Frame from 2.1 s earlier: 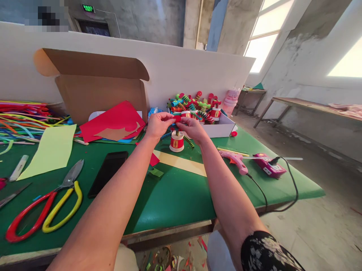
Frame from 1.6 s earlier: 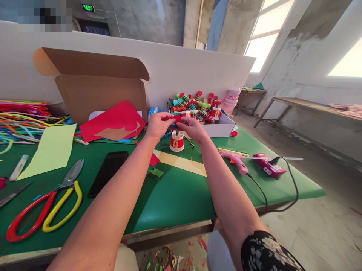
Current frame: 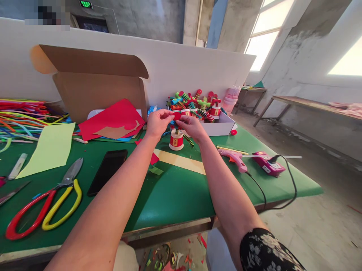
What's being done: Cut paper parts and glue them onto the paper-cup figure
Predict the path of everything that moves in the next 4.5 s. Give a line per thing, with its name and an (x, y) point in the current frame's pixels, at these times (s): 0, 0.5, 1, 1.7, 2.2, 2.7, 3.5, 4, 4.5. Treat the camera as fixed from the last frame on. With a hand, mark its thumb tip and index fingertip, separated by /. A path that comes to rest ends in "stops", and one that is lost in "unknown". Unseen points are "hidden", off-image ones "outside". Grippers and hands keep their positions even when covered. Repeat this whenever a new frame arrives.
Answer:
left hand: (175, 116)/(174, 114) (174, 116)/(174, 113) (176, 115)/(175, 115) (175, 116)/(174, 117) (174, 115)/(173, 114) (171, 115)/(171, 114) (168, 125)/(175, 117) (170, 126)/(172, 123) (170, 126)/(171, 124)
right hand: (174, 121)/(173, 122) (174, 120)/(173, 119) (175, 120)/(174, 123) (174, 121)/(173, 122) (176, 120)/(176, 121) (182, 118)/(181, 115) (182, 125)/(186, 122) (177, 122)/(177, 120) (177, 121)/(177, 119)

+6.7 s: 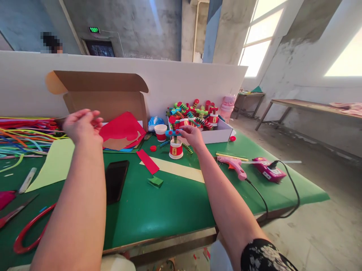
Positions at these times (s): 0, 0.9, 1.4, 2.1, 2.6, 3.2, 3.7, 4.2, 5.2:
left hand: (112, 111)/(112, 105) (142, 124)/(144, 121) (143, 124)/(146, 122) (147, 126)/(150, 124) (149, 126)/(152, 125) (151, 128)/(154, 125) (163, 136)/(172, 132) (163, 138)/(170, 135) (163, 134)/(168, 127)

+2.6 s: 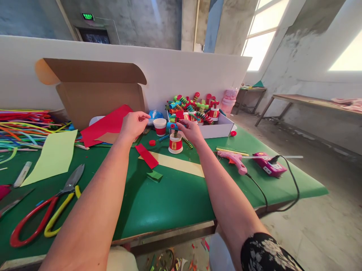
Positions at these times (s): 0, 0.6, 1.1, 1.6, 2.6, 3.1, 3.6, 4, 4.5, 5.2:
brown cardboard scrap with curved cutouts: (109, 138) (109, 138) (109, 138) (109, 138) (109, 138) (109, 138) (109, 138) (117, 134) hidden hidden
left hand: (148, 120)/(151, 118) (150, 121)/(153, 118) (163, 130)/(172, 126) (162, 132)/(170, 129) (163, 128)/(168, 121) (150, 125)/(155, 118) unknown
right hand: (177, 123)/(175, 123) (180, 126)/(181, 126) (176, 127)/(176, 123) (173, 128)/(173, 124) (179, 120)/(177, 124) (190, 115)/(187, 120) (203, 113)/(198, 112) (201, 113)/(196, 112) (190, 151)/(185, 151) (198, 188)/(191, 183)

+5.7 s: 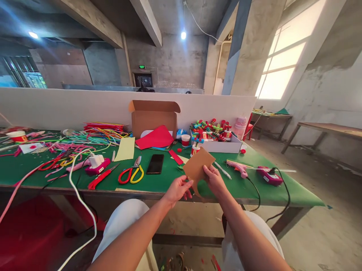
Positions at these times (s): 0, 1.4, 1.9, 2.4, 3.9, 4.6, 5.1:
long cardboard strip with rounded end: hidden (150, 132) (155, 137) (164, 147) (179, 167) (172, 158) (175, 160)
left hand: (197, 180)/(193, 182) (147, 133)/(147, 127) unknown

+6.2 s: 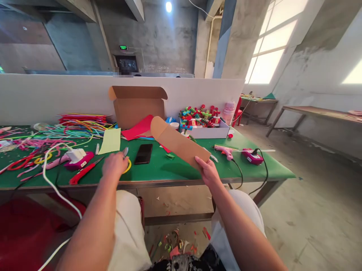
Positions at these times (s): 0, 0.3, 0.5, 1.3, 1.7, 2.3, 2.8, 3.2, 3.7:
long cardboard strip with rounded end: (179, 143) (174, 150) (174, 146) (177, 139) (170, 143) (170, 143) (185, 138) (206, 128) (191, 132)
scissors with red and yellow handles: (124, 160) (120, 162) (118, 159) (176, 187) (178, 186) (178, 185) (172, 182) (163, 176) (168, 171)
left hand: (134, 155)/(130, 159) (123, 165)/(118, 163) (118, 163)/(113, 159) (173, 199)/(177, 185) (175, 198)/(180, 185) (179, 190)/(179, 182) (174, 187)/(175, 184) (160, 179)/(165, 171) (161, 174)/(171, 168)
right hand: (195, 157)/(196, 154) (193, 160)/(192, 157) (195, 158)/(194, 155) (201, 153)/(199, 152) (197, 155)/(195, 153) (197, 155)/(194, 154) (205, 152)/(203, 151) (206, 154)/(208, 154) (196, 160)/(195, 160)

